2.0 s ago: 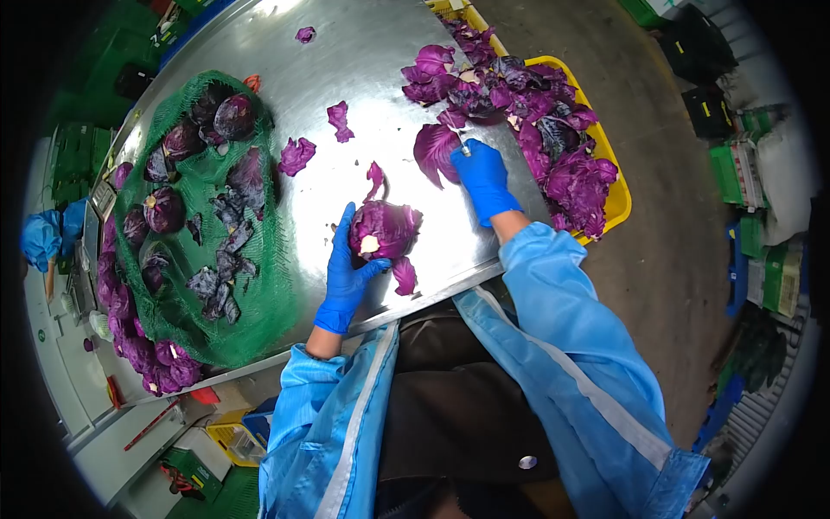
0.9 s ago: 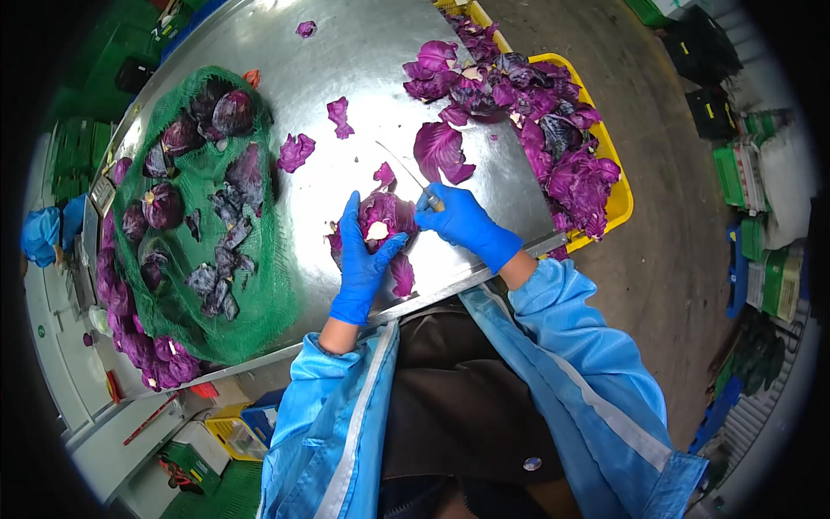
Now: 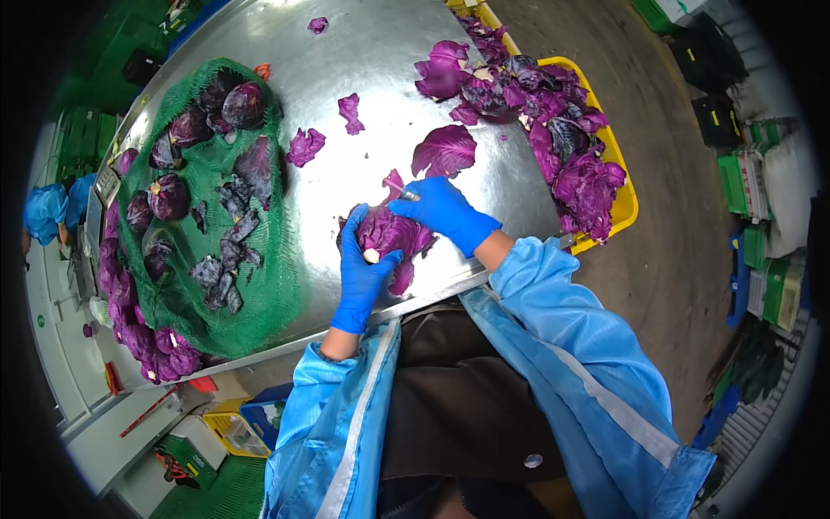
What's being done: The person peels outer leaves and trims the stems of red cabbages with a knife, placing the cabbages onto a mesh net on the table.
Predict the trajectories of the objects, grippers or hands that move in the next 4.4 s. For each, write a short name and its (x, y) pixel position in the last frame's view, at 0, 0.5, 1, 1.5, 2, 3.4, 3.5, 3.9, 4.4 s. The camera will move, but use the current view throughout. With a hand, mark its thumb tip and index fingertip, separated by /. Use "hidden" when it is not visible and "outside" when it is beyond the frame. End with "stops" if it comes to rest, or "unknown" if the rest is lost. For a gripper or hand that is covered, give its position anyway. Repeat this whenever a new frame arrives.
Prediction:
curved knife: (399, 191) (379, 194) (402, 191) (421, 163) (421, 187) (338, 228) (334, 230) (420, 146) (395, 140)
red cabbage: (384, 235) (383, 221) (397, 208) (407, 216) (395, 237) (360, 236) (359, 235) (355, 222) (346, 229)
left hand: (400, 256)/(364, 210) (388, 244)/(354, 188) (419, 219)/(377, 182) (427, 239)/(384, 192) (407, 258)/(360, 212) (325, 219)/(346, 210) (330, 220)/(350, 210) (312, 217)/(349, 206) (308, 226)/(348, 207)
right hand: (390, 208)/(408, 204) (384, 218)/(389, 190) (418, 218)/(430, 166) (420, 168)/(422, 175) (402, 221)/(429, 178) (366, 244)/(349, 214) (363, 252)/(350, 225) (423, 189)/(427, 157) (395, 191)/(396, 186)

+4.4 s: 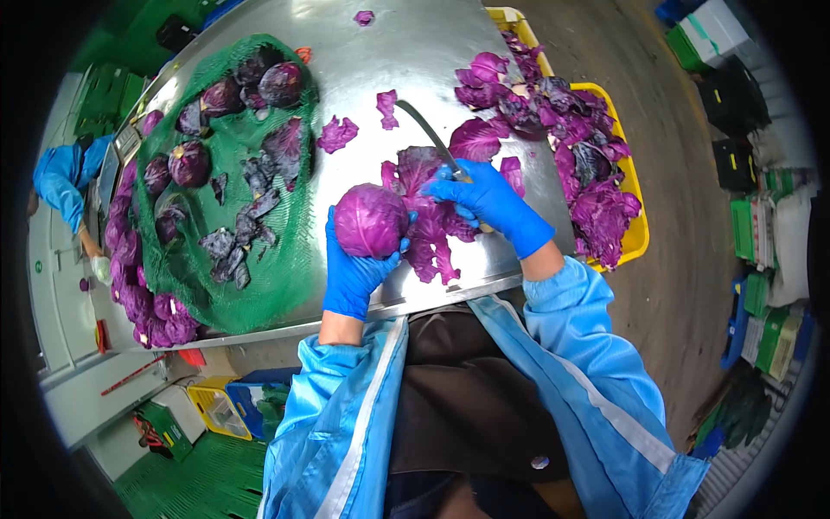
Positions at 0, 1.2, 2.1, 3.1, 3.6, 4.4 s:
curved knife: (436, 140) (457, 155) (503, 53) (425, 158) (431, 157) (435, 185)
red cabbage: (371, 221) (354, 244) (253, 331) (120, 242) (136, 341) (129, 319)
pile of purple cabbage leaves: (495, 90) (495, 90) (513, 30) hidden hidden hidden
loose purple cabbage leaves: (433, 197) (433, 197) (551, 70) hidden hidden hidden
left hand: (334, 212)/(376, 199) (349, 236)/(392, 217) (244, 330)/(260, 306) (109, 262)/(113, 243) (123, 353)/(131, 346) (119, 313)/(115, 317)
right hand: (429, 189)/(429, 185) (449, 192)/(448, 158) (496, 59)/(499, 44) (420, 185)/(415, 190) stops

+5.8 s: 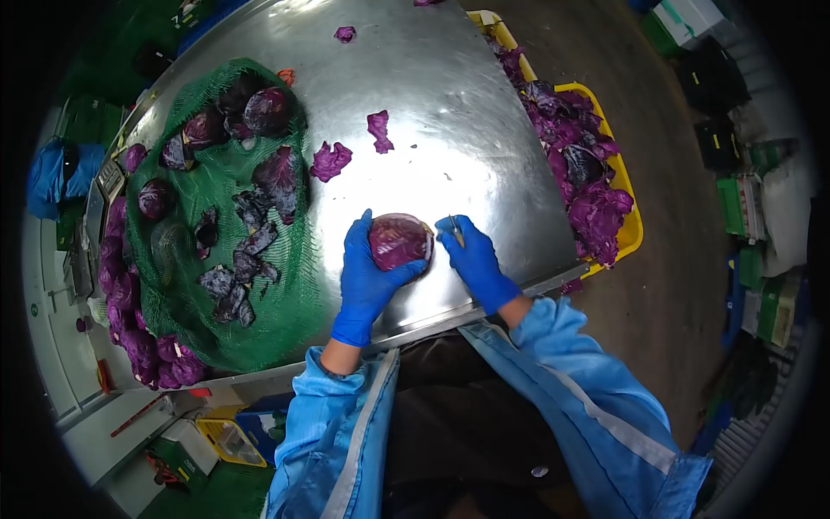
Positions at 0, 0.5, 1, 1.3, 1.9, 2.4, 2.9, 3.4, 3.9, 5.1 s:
curved knife: (456, 230) (439, 250) (443, 243) (466, 219) (390, 227) hidden hidden hidden (429, 216) (452, 183)
red cabbage: (399, 244) (405, 242) (407, 245) (405, 249) (403, 252) (416, 250) (415, 235) (421, 233) (427, 247) (423, 249)
heap of dark and purple cabbage leaves: hidden hidden hidden (431, 204) (399, 172) (456, 142) (472, 148) stops
left hand: (417, 265)/(363, 214) (426, 260)/(373, 214) (427, 266)/(377, 218) (426, 273)/(382, 220) (436, 264)/(371, 224) (432, 280)/(386, 211) (436, 258)/(374, 214) (444, 255)/(388, 210) (435, 272)/(396, 208) (452, 281)/(391, 226)
right hand: (442, 234)/(444, 227) (442, 266)/(451, 262) (445, 251)/(441, 215) (459, 228)/(460, 193) (408, 248)/(406, 220) (435, 215)/(448, 167) (440, 230)/(456, 185) (436, 215)/(442, 208) (432, 213)/(445, 161) (449, 199)/(461, 184)

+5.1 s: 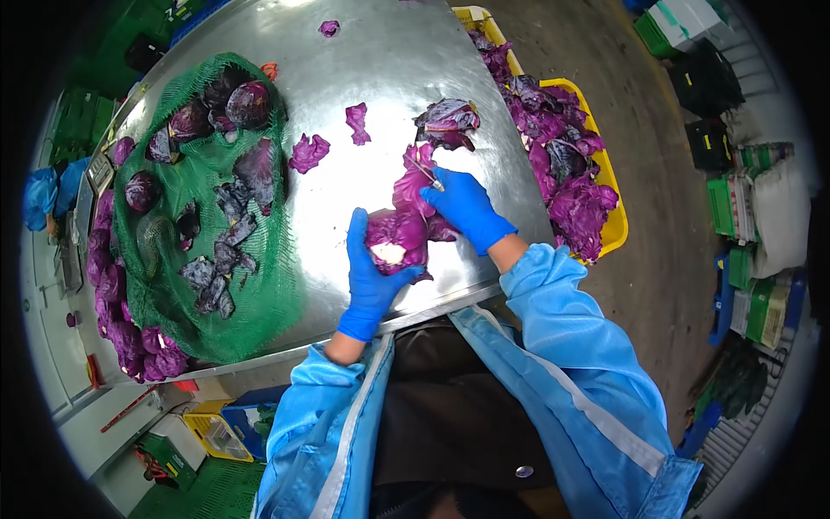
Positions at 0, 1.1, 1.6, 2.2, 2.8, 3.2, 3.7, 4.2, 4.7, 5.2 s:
curved knife: (425, 174) (428, 177) (392, 217) (423, 206) (442, 185) (475, 195) (384, 230) (357, 243) (375, 256) (398, 242)
red cabbage: (396, 240) (401, 234) (398, 229) (397, 261) (394, 265) (381, 269) (383, 267) (368, 274) (363, 270) (358, 268)
left hand: (422, 272)/(363, 216) (424, 267)/(370, 215) (420, 246)/(370, 201) (412, 290)/(363, 240) (409, 283)/(375, 233) (391, 288)/(354, 239) (399, 279)/(352, 237) (383, 292)/(345, 243) (377, 280)/(337, 244) (345, 264)/(325, 239)
right hand: (422, 190)/(435, 175) (420, 192)/(438, 180) (407, 240)/(408, 188) (409, 228)/(410, 184) (452, 211)/(455, 191) (464, 217)/(469, 195) (415, 255)/(408, 239) (385, 261)/(381, 244) (369, 287)/(378, 240) (406, 270)/(391, 234)

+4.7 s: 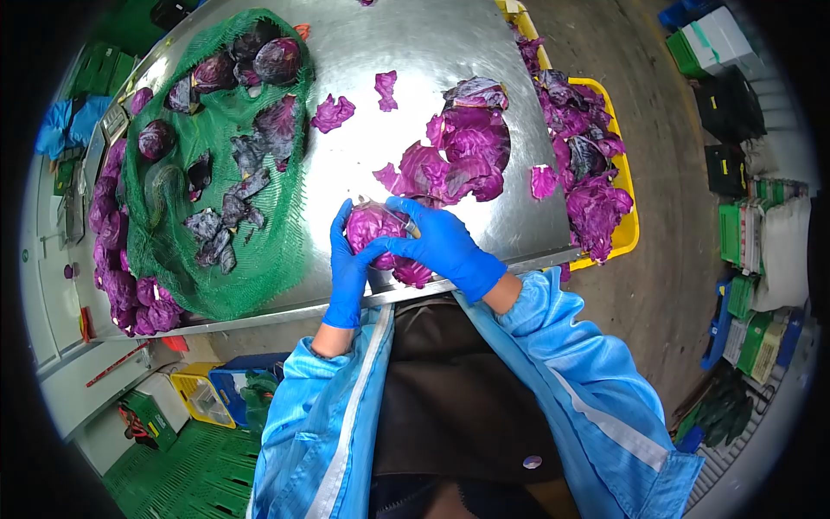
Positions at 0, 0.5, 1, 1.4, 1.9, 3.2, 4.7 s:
curved knife: (392, 218) (419, 203) (427, 218) (366, 201) (433, 177) (393, 147) (428, 202)
red cabbage: (376, 234) (372, 230) (396, 241) (388, 235) (363, 212) (389, 252) (80, 264)
left hand: (389, 245)/(353, 204) (359, 223)/(341, 197) (371, 217)/(379, 205) (373, 205)/(371, 193) (377, 221)/(365, 193) (360, 259)/(374, 212) (86, 257)/(75, 277)
right hand: (382, 248)/(396, 203) (423, 233)/(414, 193) (433, 249)/(427, 228) (396, 236)/(391, 202) (412, 212)/(416, 156) (407, 203)/(400, 203) (416, 198)/(416, 205)

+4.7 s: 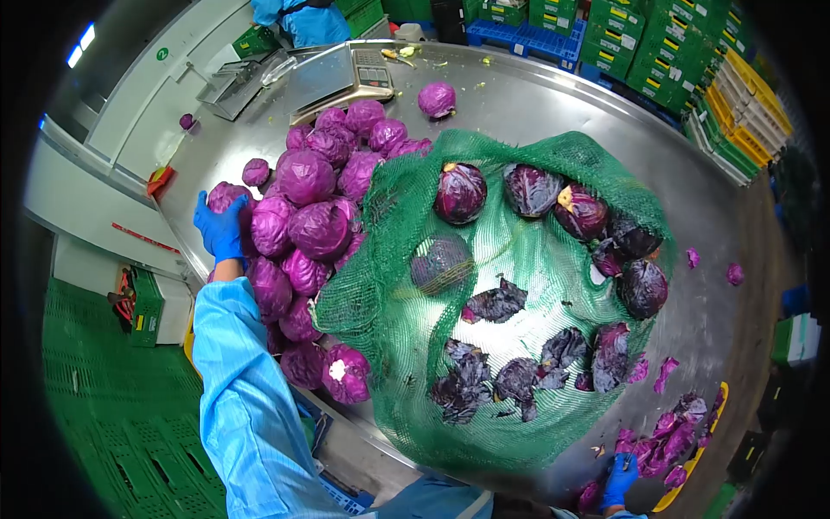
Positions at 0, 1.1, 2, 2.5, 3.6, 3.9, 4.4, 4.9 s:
curved knife: (625, 463) (624, 464) (651, 441) (633, 474) (635, 471) (657, 451) (646, 458) (661, 442)
red cabbage: (230, 205) (267, 208) hidden hidden hidden hidden hidden hidden
red cabbage: (460, 193) (462, 193) (557, 304) (604, 445) (617, 461) (599, 454) (614, 451) (603, 457)
heap of dark and purple cabbage leaves: (664, 439) (664, 439) (684, 431) (702, 426) stops
large dark purple cabbage leaf: hidden hidden hidden hidden hidden (648, 446) (671, 456) (671, 456)
left hand: (242, 198)/(203, 195) (472, 194)/(458, 161) (571, 338)/(583, 276) (619, 469)/(617, 424) (627, 491)/(630, 442) (610, 480)/(617, 437) (624, 481)/(628, 433) (611, 490)/(616, 441)
right hand: (619, 455)/(616, 459) (616, 459)/(617, 464) (647, 439)/(647, 438) (630, 478)/(632, 470) (625, 476)/(646, 452) (657, 448)/(655, 440) (634, 477)/(652, 450) (660, 442)/(661, 434)

